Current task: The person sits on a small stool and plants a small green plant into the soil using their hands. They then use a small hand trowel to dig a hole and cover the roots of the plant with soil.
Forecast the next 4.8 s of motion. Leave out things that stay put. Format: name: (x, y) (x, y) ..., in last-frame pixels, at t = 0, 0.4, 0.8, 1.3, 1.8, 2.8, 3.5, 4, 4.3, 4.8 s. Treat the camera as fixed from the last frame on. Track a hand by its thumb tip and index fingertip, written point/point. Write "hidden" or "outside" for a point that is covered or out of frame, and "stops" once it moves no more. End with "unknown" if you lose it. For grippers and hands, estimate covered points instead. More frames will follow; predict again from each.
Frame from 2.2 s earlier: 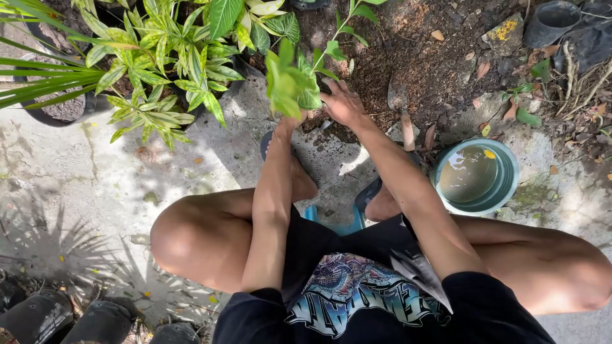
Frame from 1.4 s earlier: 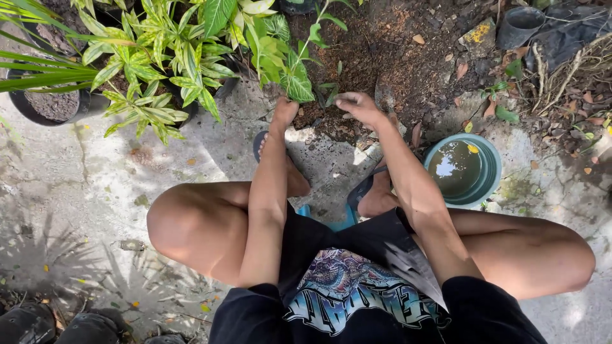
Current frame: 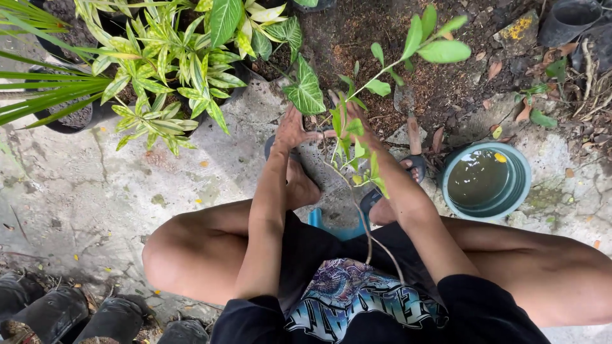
green leafy seedling: (356, 129) (361, 132) (368, 124) (380, 121) (385, 120) (393, 130) (391, 115) (392, 102) (389, 105) (402, 129)
small black nursery bag: (318, 122) (321, 119) (321, 119) (331, 115) (321, 119) (325, 126) (319, 117) (322, 125) (320, 126) (327, 132)
left hand: (320, 139)/(301, 102) (316, 128)/(300, 108) (322, 125)/(298, 108) (332, 120)/(308, 112) (325, 144)/(298, 103) (322, 140)/(319, 112) (330, 136)/(302, 100) (303, 125)/(297, 113) (307, 148)/(293, 120) (315, 146)/(312, 121)
right hand: (329, 137)/(338, 100) (322, 115)/(340, 92) (328, 114)/(344, 94) (335, 119)/(351, 96) (337, 134)/(347, 99) (318, 128)/(327, 104) (316, 127)/(332, 96) (343, 115)/(345, 101) (331, 145)/(348, 114) (327, 148)/(334, 103)

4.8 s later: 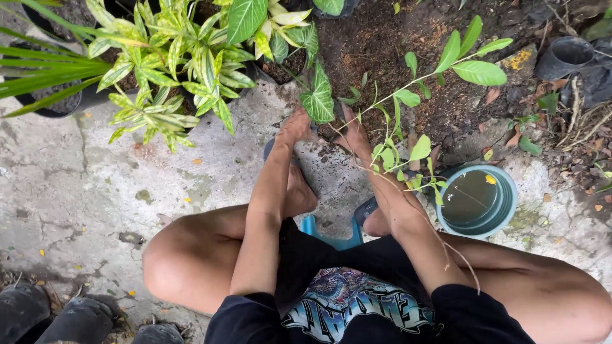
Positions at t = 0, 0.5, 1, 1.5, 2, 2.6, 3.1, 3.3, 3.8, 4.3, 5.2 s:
green leafy seedling: (402, 129) (406, 119) (413, 112) (416, 115) (424, 125) (430, 124) (415, 102) (400, 112) (406, 100) (415, 99) (407, 127)
small black nursery bag: (326, 126) (325, 121) (324, 119) (325, 121) (327, 122) (323, 125) (319, 109) (318, 112) (323, 116) (321, 110) (318, 117)
left hand: (311, 140)/(309, 115) (307, 127)/(311, 103) (311, 129)/(310, 107) (321, 121)/(301, 97) (305, 115)/(304, 103) (309, 118)/(305, 115) (315, 107)/(304, 97) (315, 107)/(303, 98) (313, 117)/(301, 116) (305, 119)/(298, 119) (314, 131)/(293, 120)
right hand: (327, 142)/(339, 97) (326, 140)/(338, 94) (322, 133)/(340, 97) (326, 132)/(348, 89) (338, 105)/(331, 91) (321, 112)/(325, 104) (323, 106)/(325, 93) (322, 106)/(327, 94) (335, 108)/(340, 106) (340, 120)/(341, 126) (332, 106)/(336, 116)

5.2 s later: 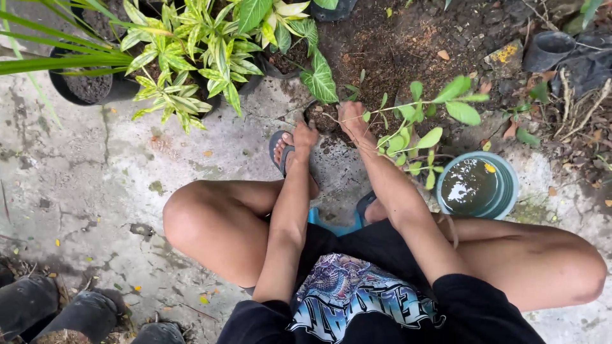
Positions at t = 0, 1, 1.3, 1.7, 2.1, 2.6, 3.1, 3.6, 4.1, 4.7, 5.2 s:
green leafy seedling: (406, 124) (382, 176) (386, 166) (385, 169) (352, 141) (320, 70) (341, 103) (326, 65) (356, 108) (340, 73) (344, 44)
left hand: (319, 128)/(300, 120) (309, 109)/(296, 120) (312, 104)/(294, 111) (309, 108)/(293, 100) (314, 119)/(311, 112) (314, 109)/(309, 106) (308, 108)/(300, 99) (316, 105)/(307, 106) (313, 104)/(306, 103) (313, 106)/(302, 107) (317, 107)/(308, 113)
right hand: (336, 108)/(340, 117) (323, 111)/(337, 107) (322, 108)/(336, 101) (328, 116)/(333, 101) (310, 119)/(311, 120) (310, 109)/(316, 110) (323, 116)/(325, 108) (319, 119)/(321, 113) (325, 109)/(321, 103) (322, 119)/(320, 110) (319, 128)/(318, 116)

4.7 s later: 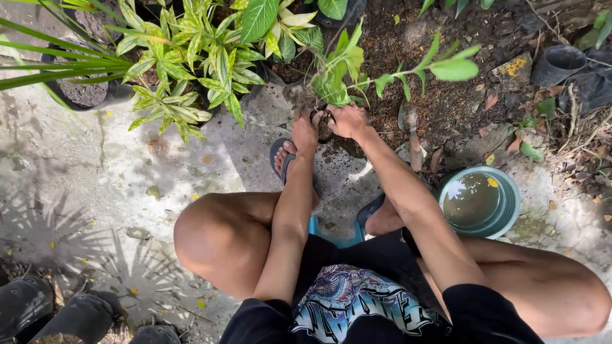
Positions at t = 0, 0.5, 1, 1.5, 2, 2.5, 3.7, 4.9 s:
green leafy seedling: (349, 75) (355, 45) (377, 118) (370, 108) (364, 109) (362, 125) (342, 95) (299, 130)
small black nursery bag: (323, 124) (324, 116) (318, 124) (322, 126) (318, 133) (319, 143) (317, 124) hidden
hand trowel with wooden handle: (412, 135) (412, 135) (412, 135) (412, 135) (412, 135) (412, 135) (448, 163) (469, 81)
left hand: (321, 108)/(309, 108) (325, 109)/(315, 115) (322, 117)/(306, 106) (320, 126)/(309, 113) (307, 122)/(301, 109) (313, 122)/(309, 112) (293, 116)/(296, 134) (306, 172)/(296, 154)
right hand: (329, 121)/(327, 111) (326, 131)/(326, 119) (354, 118)/(341, 116) (320, 133)/(324, 128) (325, 128)/(338, 121) (346, 120)/(330, 121) (408, 135)/(413, 137) (424, 127)/(423, 118)

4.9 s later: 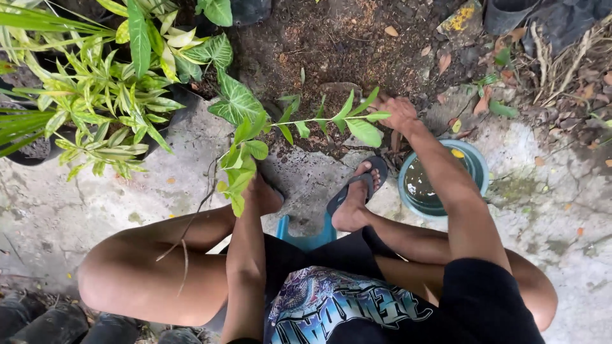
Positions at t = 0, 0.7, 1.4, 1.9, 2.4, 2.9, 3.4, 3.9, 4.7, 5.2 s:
green leafy seedling: (253, 143) (233, 134) (224, 158) (228, 149) (235, 141) (276, 121) (287, 94) (272, 95) (241, 155) (241, 155)
small black nursery bag: hidden hidden hidden (253, 152) (258, 142) (265, 130) (271, 123) (268, 124) (245, 145) (245, 145)
hand trowel with wooden handle: (356, 96) (378, 83) (338, 101) (335, 101) (339, 124) (291, 173) (254, 168) (259, 158) (273, 168) (280, 169)
left hand: (269, 184)/(257, 167) (248, 155)/(245, 150) (241, 170)/(237, 157) (238, 173)/(237, 163) (244, 152)/(233, 147) (267, 161)/(262, 151) (264, 154)/(260, 156) (259, 159)/(257, 162) (250, 162)/(234, 148) (260, 156)/(248, 147)
right hand: (378, 116)/(378, 105) (390, 102)/(393, 87) (357, 117)/(348, 111) (364, 123)/(361, 122) (356, 131)/(358, 122) (318, 166)/(323, 156) (269, 147)/(285, 156) (273, 136)/(286, 147) (291, 160)/(306, 157) (301, 166)/(311, 159)

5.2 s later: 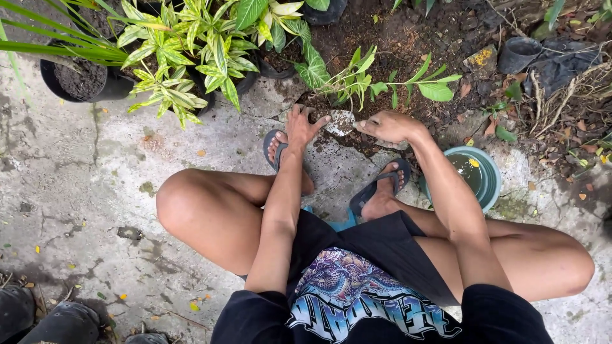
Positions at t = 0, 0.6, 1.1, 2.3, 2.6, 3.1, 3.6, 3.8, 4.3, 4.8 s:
hand trowel with wooden handle: (352, 124) (353, 119) (372, 118) (395, 110) stops
left hand: (330, 115)/(314, 111) (331, 109)/(311, 110) (316, 104)/(305, 112) (311, 107)/(303, 99) (306, 110)/(304, 100) (313, 108)/(308, 99) (316, 108)/(307, 99) (313, 109)/(307, 99) (305, 100)/(282, 101) (311, 103)/(294, 99)
right hand: (369, 125)/(372, 127) (371, 123)/(374, 127) (389, 119)/(396, 126) (331, 120)/(335, 106) (307, 114)/(317, 99) (319, 108)/(322, 100) (319, 107)/(330, 95) (317, 107)/(334, 96) (314, 100)/(325, 103) (317, 108)/(317, 106)

